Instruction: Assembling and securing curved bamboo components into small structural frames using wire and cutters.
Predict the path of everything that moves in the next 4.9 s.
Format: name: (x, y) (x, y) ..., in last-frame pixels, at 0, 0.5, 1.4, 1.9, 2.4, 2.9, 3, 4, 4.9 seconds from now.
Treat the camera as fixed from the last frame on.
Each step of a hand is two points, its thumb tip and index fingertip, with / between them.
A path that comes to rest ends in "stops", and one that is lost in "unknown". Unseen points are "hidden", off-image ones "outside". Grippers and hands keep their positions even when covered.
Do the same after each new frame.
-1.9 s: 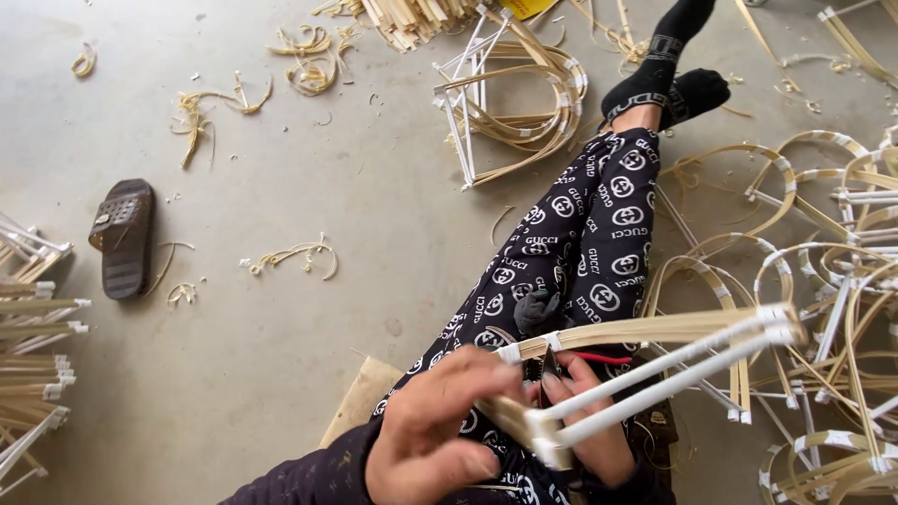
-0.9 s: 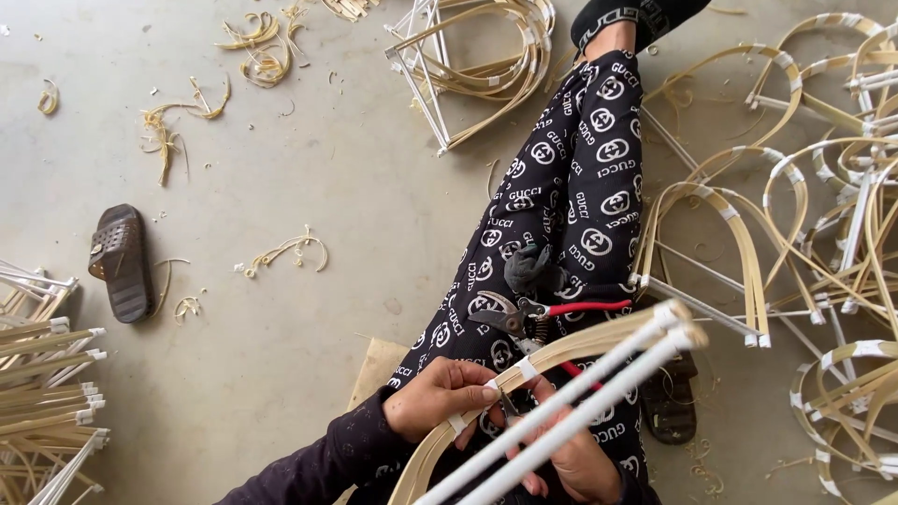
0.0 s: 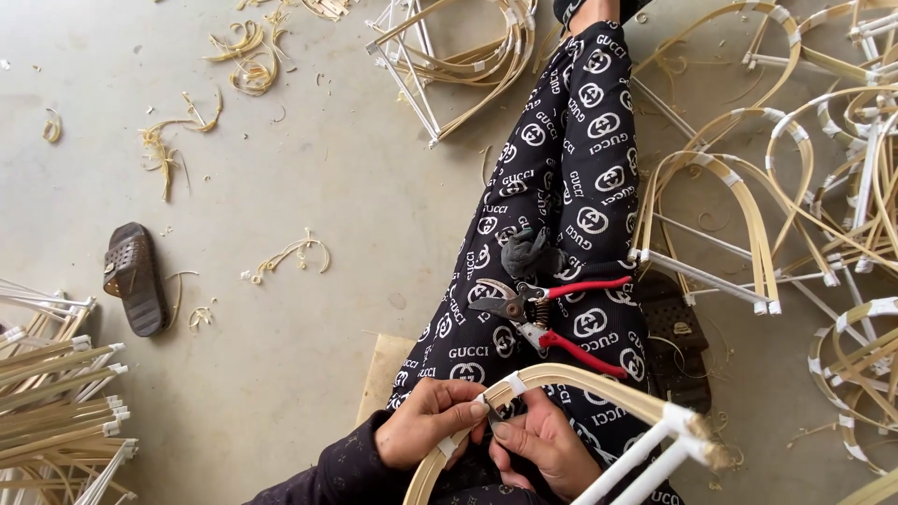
curved bamboo frame with white crossbars: (547, 407) (534, 426) (542, 410) (522, 403) (519, 402) (516, 417) (500, 410) (541, 390) (435, 293)
dark-bladed knife: (494, 415) (489, 430) (489, 421) (490, 426) (499, 423) (483, 427) (487, 430) (502, 438) (563, 334)
left hand: (481, 406)/(496, 414) (458, 437)/(476, 435) (465, 418)/(483, 414) (466, 420)/(485, 414) (465, 420)/(483, 416) (459, 420)/(480, 412) (454, 430)/(473, 424) (467, 432)/(489, 412) (466, 380)/(486, 361)
right hand: (500, 427)/(491, 398) (495, 446)/(479, 423) (493, 440)/(482, 399) (494, 440)/(483, 402) (498, 435)/(483, 403) (490, 443)/(479, 409) (489, 440)/(475, 412) (502, 462)/(513, 401) (547, 352)/(559, 298)

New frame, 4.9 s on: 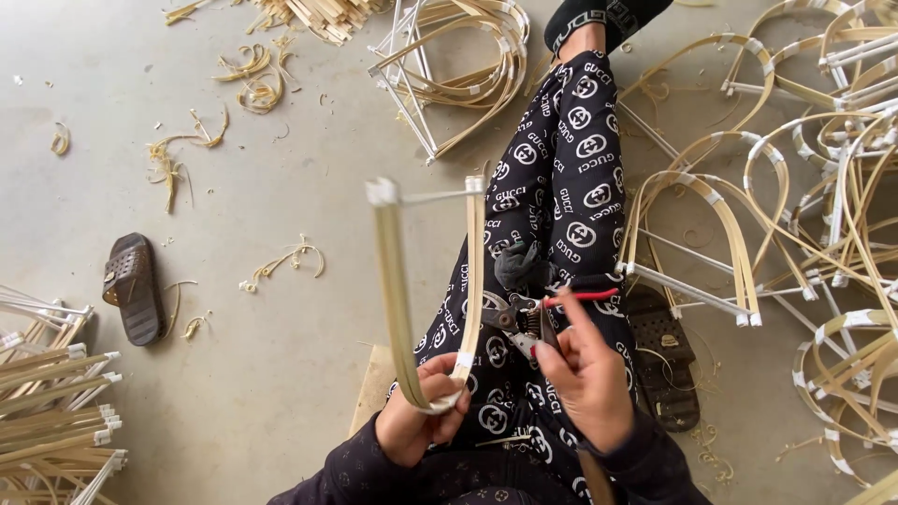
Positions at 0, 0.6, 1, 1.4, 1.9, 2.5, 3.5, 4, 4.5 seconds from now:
curved bamboo frame with white crossbars: (428, 302) (546, 404) (537, 413) (497, 429) (549, 410) (514, 429) (517, 426) (527, 439) (486, 422)
dark-bladed knife: (550, 337) (497, 408) (487, 426) (494, 415) (485, 424) (499, 412) (493, 425) (489, 434) hidden
left hand: (459, 384)/(478, 366) (475, 404)/(490, 399) (468, 413)/(491, 409) (427, 451)/(448, 445) (466, 411)/(485, 407) (442, 444)/(461, 440) (450, 439)/(473, 435) (443, 461)/(463, 459) (430, 446)/(453, 439)
right hand: (535, 354)/(545, 302) (497, 420)/(495, 380) (484, 439)/(492, 387) (505, 429)/(501, 404) (486, 433)/(487, 384) (491, 431)/(483, 415) (490, 436)/(487, 409) (491, 445)/(481, 432) (516, 422)/(505, 416)

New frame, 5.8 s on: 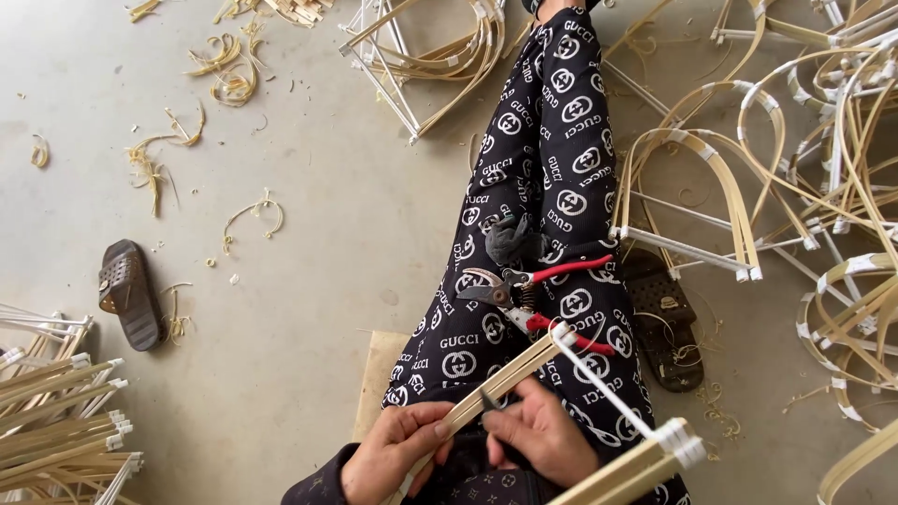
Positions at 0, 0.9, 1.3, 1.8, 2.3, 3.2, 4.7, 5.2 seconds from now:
curved bamboo frame with white crossbars: (533, 421) (482, 435) (477, 424) (447, 339) (475, 248) (417, 47) stops
curved bamboo frame with white crossbars: hidden hidden hidden hidden hidden (887, 109) (499, 188) (444, 260)
dark-bladed knife: (490, 404) (513, 394) (527, 370) (546, 336) (490, 357) (470, 329) stops
left hand: (447, 422)/(470, 427) (413, 450)/(437, 447) (408, 443)/(435, 434) (430, 393)/(456, 379) (389, 274)/(405, 247) (426, 220)/(431, 191) (412, 201)/(415, 185) (433, 186)/(455, 165)
right hand: (490, 419)/(484, 388) (515, 412)/(511, 377) (520, 422)/(528, 367) (537, 347)/(530, 290) (507, 355)/(523, 277) (858, 232)/(835, 209) unknown

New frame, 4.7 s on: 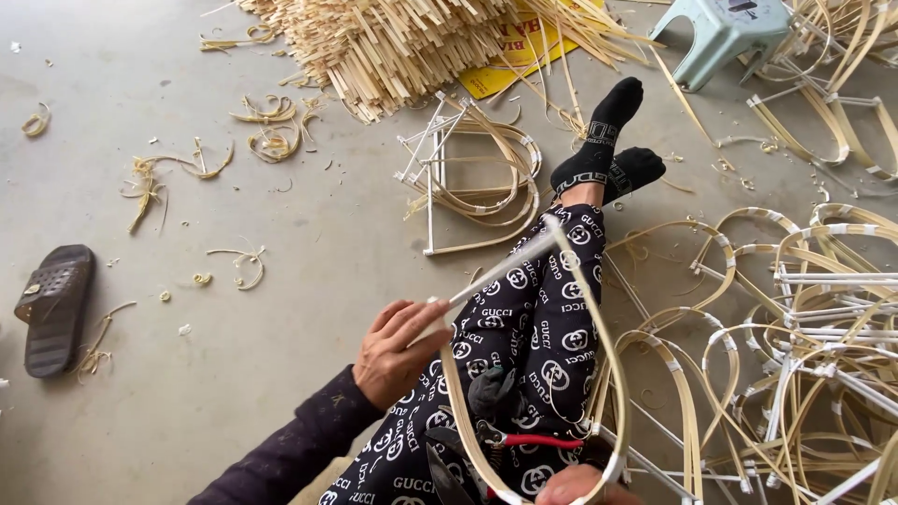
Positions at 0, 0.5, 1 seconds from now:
curved bamboo frame with white crossbars: (533, 372) (453, 416) (431, 444)
dark-bladed knife: (443, 477) (443, 477) outside
left hand: (443, 346)/(454, 335) (470, 342)/(491, 323) (475, 366)/(491, 339)

